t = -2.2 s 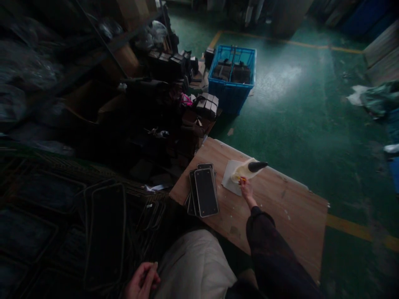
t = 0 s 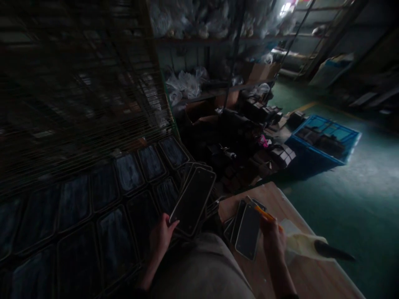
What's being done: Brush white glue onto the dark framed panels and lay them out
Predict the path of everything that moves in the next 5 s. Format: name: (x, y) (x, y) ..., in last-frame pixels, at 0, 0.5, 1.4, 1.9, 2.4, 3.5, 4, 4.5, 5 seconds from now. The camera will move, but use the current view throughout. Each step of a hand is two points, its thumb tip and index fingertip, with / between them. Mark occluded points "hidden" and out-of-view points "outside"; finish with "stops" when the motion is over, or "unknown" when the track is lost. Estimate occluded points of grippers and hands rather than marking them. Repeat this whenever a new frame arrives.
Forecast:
orange-handled glue brush: (262, 212) (240, 198) (197, 172) (188, 217) (197, 175) (187, 173) (177, 200) (171, 230) (196, 180)
dark framed panel: (193, 201) (187, 196) (190, 199) stops
left hand: (177, 219)/(171, 222) (169, 216)/(165, 219) (173, 220)/(173, 222) stops
right hand: (273, 220)/(268, 217) (251, 207)/(250, 202) (201, 177)/(200, 174) (195, 220)/(193, 217) (201, 178)/(201, 177) (189, 177)/(188, 174) (182, 197)/(182, 196) (179, 233)/(177, 230) (200, 184)/(199, 180)

